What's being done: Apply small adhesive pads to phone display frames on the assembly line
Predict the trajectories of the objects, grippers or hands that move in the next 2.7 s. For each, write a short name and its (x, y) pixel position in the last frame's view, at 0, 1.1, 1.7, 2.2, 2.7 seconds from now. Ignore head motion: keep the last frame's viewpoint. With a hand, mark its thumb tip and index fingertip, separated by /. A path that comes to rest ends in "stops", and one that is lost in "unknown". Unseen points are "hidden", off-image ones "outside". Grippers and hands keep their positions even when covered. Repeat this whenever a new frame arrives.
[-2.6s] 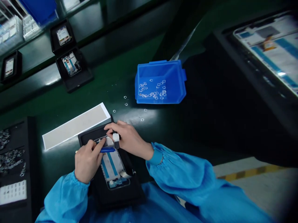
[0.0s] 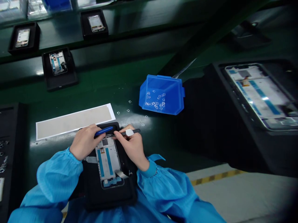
blue pen tool with cream tip: (103, 131) (107, 132) (106, 130) (88, 184) (61, 73)
black tweezers with white wrap: (128, 133) (126, 135) (125, 134) (129, 140) (137, 137)
black tray with phone display frame: (110, 166) (110, 166) (110, 166) (107, 164) (82, 73)
left hand: (104, 133)/(102, 134) (104, 134)/(102, 133) (104, 133)/(102, 133) (87, 182)/(81, 163) (70, 75)/(68, 74)
right hand: (114, 131)/(119, 136) (113, 133)/(119, 138) (113, 133)/(117, 137) (120, 136)/(122, 140) (127, 131)/(125, 132)

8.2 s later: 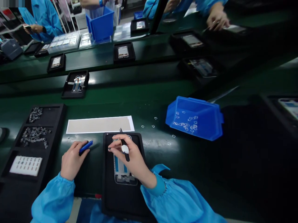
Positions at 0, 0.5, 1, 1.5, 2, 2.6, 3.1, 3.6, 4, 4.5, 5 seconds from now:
blue pen tool with cream tip: (85, 147) (77, 154) (81, 161) (91, 168) (95, 144) (101, 152) (101, 171) (109, 142) (109, 141) (111, 142) (120, 150)
black tweezers with white wrap: (125, 147) (125, 149) (126, 150) (132, 151) (141, 150) (167, 143) (136, 139) (138, 145) stops
tiny black component: (109, 149) (108, 156) (111, 155) (115, 148) (123, 149) hidden hidden hidden hidden hidden hidden
left hand: (87, 148)/(86, 142) (70, 145)/(86, 156) (83, 151)/(95, 160) (104, 155)/(107, 158) (105, 144)/(95, 142) (115, 149)/(109, 149) (115, 158)/(105, 163) (118, 145)/(112, 139) (120, 145)/(113, 137) (121, 146)/(118, 139) (130, 148)/(128, 147)
right hand: (111, 148)/(113, 139) (112, 154)/(112, 143) (112, 154)/(113, 144) (117, 150)/(121, 142) (127, 149)/(130, 142) (159, 133)/(159, 130) (137, 144)/(128, 134) (137, 148)/(130, 140) stops

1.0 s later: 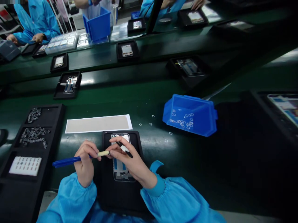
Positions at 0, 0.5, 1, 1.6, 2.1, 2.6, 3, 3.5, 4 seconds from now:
blue pen tool with cream tip: (80, 159) (90, 165) (94, 143) (100, 150) (100, 169) (107, 140) (107, 139) (110, 140) (118, 148)
black tweezers with white wrap: (123, 147) (130, 148) (138, 147) (163, 140) (134, 137) (136, 142) stops
tiny black component: (109, 152) (113, 145) (120, 147) hidden hidden hidden hidden hidden hidden
left hand: (82, 149)/(93, 158) (103, 153)/(105, 156) (103, 142)/(94, 140) (114, 147)/(107, 147) (114, 156)/(104, 160) (116, 143)/(111, 137) (118, 143)/(112, 135) (119, 144)/(117, 138) (128, 146)/(126, 144)
right hand: (110, 152)/(111, 142) (115, 148)/(119, 140) (124, 146)/(127, 139) (156, 131)/(156, 128) (135, 141)/(126, 132) (135, 146)/(128, 138) stops

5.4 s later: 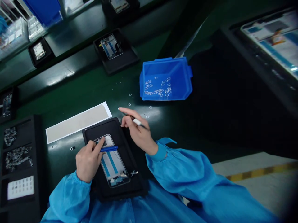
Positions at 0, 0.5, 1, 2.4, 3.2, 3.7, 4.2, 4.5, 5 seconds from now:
blue pen tool with cream tip: (108, 149) (107, 123) (110, 120) (104, 131) (106, 131) (108, 131) (106, 130) (83, 170) (33, 140)
black tweezers with white wrap: (136, 121) (121, 98) (116, 100) (120, 132) (121, 131) (120, 135) (119, 134) (122, 136) (137, 128)
black tray with phone display frame: (113, 160) (113, 160) (113, 160) (113, 160) (113, 160) (113, 160) (113, 160) (113, 160) (67, 122)
left hand: (98, 147)/(103, 139) (101, 127)/(103, 117) (110, 122)/(107, 112) (102, 134)/(101, 136) (103, 135)/(102, 136) (103, 135)/(102, 135) (101, 135)/(101, 134) (88, 168)/(85, 157) (48, 137)/(48, 129)
right hand: (124, 117)/(117, 112) (108, 100)/(113, 101) (105, 101)/(111, 103) (109, 133)/(115, 137) (109, 133)/(114, 137) (109, 135)/(114, 138) (109, 135)/(114, 138) (112, 135)/(116, 139) (126, 122)/(123, 122)

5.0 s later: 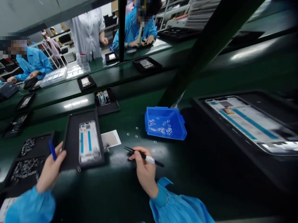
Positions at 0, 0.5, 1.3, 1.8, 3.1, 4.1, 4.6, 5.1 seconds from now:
blue pen tool with cream tip: (53, 151) (92, 112) outside (79, 173) (66, 177) (81, 176) (47, 196) (67, 194)
black tweezers with white wrap: (145, 157) (129, 157) (162, 157) (133, 161) (94, 170) (101, 167) (101, 171) (105, 170)
black tray with phone display frame: (84, 141) (72, 109) (59, 114) stops
black tray with phone display frame: (106, 101) (106, 101) (122, 187) (119, 185) stops
tiny black component: hidden hidden hidden hidden (84, 174) (93, 172) (94, 174) (95, 175)
left hand: (65, 150)/(65, 144) (90, 114)/(89, 110) outside (80, 170)/(80, 167) (82, 175)/(81, 175) (86, 175)/(85, 176) (46, 191)/(70, 192) (78, 180)/(86, 187)
right hand: (135, 150)/(133, 150) (122, 152)/(116, 151) (153, 145)/(148, 136) (126, 156)/(121, 148) (87, 174)/(80, 165) (96, 172)/(89, 160) (97, 176)/(89, 162) (97, 179)/(93, 159)

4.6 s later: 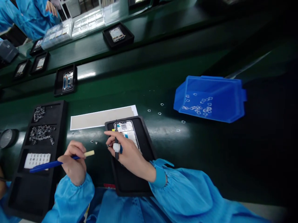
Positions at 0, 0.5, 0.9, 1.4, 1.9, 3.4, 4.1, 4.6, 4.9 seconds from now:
blue pen tool with cream tip: (62, 162) (82, 161) (86, 160) (88, 152) (93, 143) (107, 142) (116, 135) (118, 134) (120, 131)
black tweezers with white wrap: (116, 144) (121, 143) (131, 142) (136, 142) (141, 141) stops
tiny black component: (108, 146) (110, 147) (115, 143) (120, 141) (125, 142) hidden hidden hidden hidden
left hand: (60, 158)/(84, 159) (93, 151)/(101, 156) (104, 151)/(97, 152) (106, 145)/(95, 147) (109, 141)/(95, 139) (119, 142)/(116, 138) (127, 135)/(125, 132) (129, 135)/(127, 131) (131, 134)/(128, 130)
right hand: (112, 147)/(103, 134) (112, 150)/(108, 132) (117, 145)/(117, 132) (124, 143)/(125, 128) (129, 143)/(129, 129) (139, 139)/(132, 133) stops

